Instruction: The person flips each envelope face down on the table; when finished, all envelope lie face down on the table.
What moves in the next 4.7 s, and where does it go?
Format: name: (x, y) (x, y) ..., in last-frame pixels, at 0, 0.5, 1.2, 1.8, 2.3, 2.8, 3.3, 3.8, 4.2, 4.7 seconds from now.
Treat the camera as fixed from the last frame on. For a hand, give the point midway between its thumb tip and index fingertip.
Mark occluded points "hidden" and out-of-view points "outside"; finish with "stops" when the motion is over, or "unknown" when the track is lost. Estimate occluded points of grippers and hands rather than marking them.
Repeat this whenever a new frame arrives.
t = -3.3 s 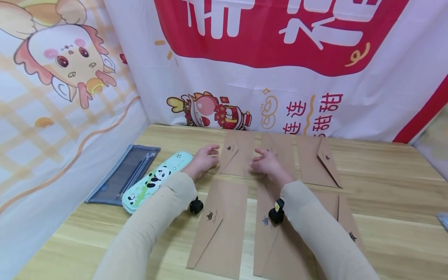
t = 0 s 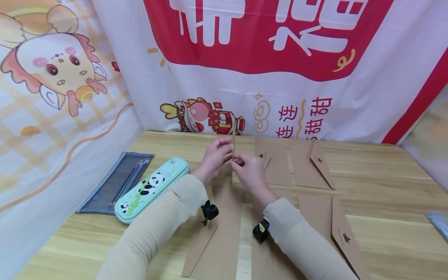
brown paper envelope: (233, 148) (235, 142) (232, 128) (233, 139) (231, 156) stops
left hand: (228, 142) (232, 140) (214, 150) (211, 155) (210, 168) (205, 167) (231, 157) (253, 167) (255, 168) (246, 163)
right hand: (227, 159) (238, 151) (246, 151) (243, 158) (242, 169) (251, 163) (287, 163) (290, 171) (285, 170) (276, 169)

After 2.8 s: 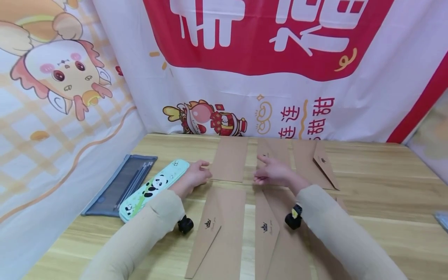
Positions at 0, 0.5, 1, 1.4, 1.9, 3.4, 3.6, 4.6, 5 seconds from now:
brown paper envelope: (274, 157) (274, 157) (274, 157) (276, 162) (266, 159) (265, 155) (265, 153) (264, 146) (269, 139)
left hand: (207, 168) (233, 158) (255, 168) (257, 169) (248, 164) (261, 152) (262, 152) (266, 149) (256, 157)
right hand: (253, 164) (289, 164) (292, 171) (288, 171) (278, 169) (261, 163) (260, 160) (277, 157) (289, 155)

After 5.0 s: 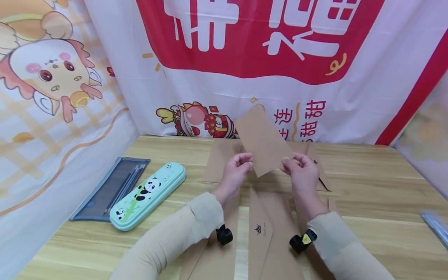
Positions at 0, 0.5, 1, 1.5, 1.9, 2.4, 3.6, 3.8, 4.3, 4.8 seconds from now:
brown paper envelope: (262, 141) (262, 143) (262, 156) (263, 161) stops
brown paper envelope: (310, 159) (310, 159) (310, 159) (310, 159) (310, 159) (310, 159) (310, 167) (306, 166) (294, 162) (289, 162)
left hand: (249, 159) (246, 161) (243, 165) (244, 172) (245, 170) (267, 166) (292, 176) (289, 175) (280, 168) (280, 158)
right hand: (282, 157) (278, 163) (277, 171) (278, 178) (280, 179) (309, 168) (322, 174) (319, 175) (305, 176) (290, 176)

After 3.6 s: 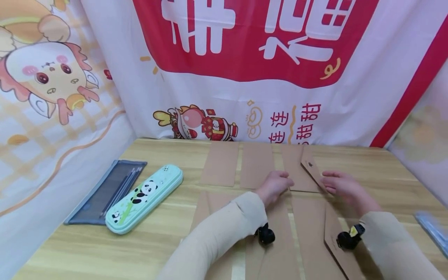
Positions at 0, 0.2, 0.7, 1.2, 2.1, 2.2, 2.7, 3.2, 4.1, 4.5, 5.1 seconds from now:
brown paper envelope: (303, 168) (300, 167) (288, 163) (283, 163) (286, 158) (285, 158) (289, 156) (295, 144) (298, 144) (300, 149) (300, 163)
left hand: (288, 177) (285, 177) (276, 170) (276, 160) (289, 158) (288, 158) (291, 157) (279, 161) (279, 164) (281, 167) (284, 178)
right hand: (317, 176) (314, 177) (301, 178) (286, 178) (284, 167) (284, 167) (294, 167) (311, 160) (312, 163) (317, 168) (317, 178)

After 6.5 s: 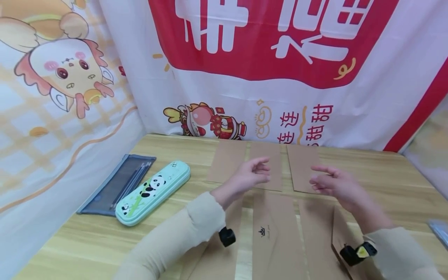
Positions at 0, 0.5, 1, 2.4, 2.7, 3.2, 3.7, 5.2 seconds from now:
brown paper envelope: (219, 251) (219, 251) (219, 251) (196, 223) (205, 220) (214, 221) (213, 220) (218, 204)
left hand: (266, 168) (225, 179) (200, 195) (188, 183) (203, 179) (216, 179) (214, 179) (196, 193)
right hand: (307, 173) (270, 188) (245, 204) (216, 200) (218, 200) (225, 194) (207, 196) (236, 194)

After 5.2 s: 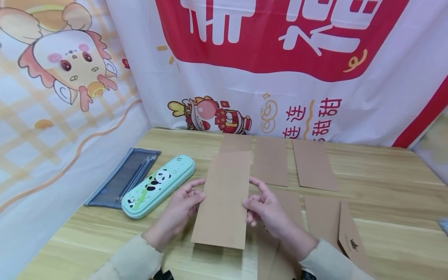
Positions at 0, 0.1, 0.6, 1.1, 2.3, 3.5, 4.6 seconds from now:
brown paper envelope: (225, 200) (224, 202) (223, 221) (220, 222) (224, 230) stops
brown paper envelope: (279, 243) (279, 243) (279, 243) (279, 243) (279, 243) (281, 236) (266, 226)
left hand: (202, 188) (202, 190) (202, 206) (199, 209) (251, 205) (251, 199) (251, 184)
right hand: (242, 190) (241, 192) (242, 207) (239, 213) (295, 202) (292, 204) (262, 199)

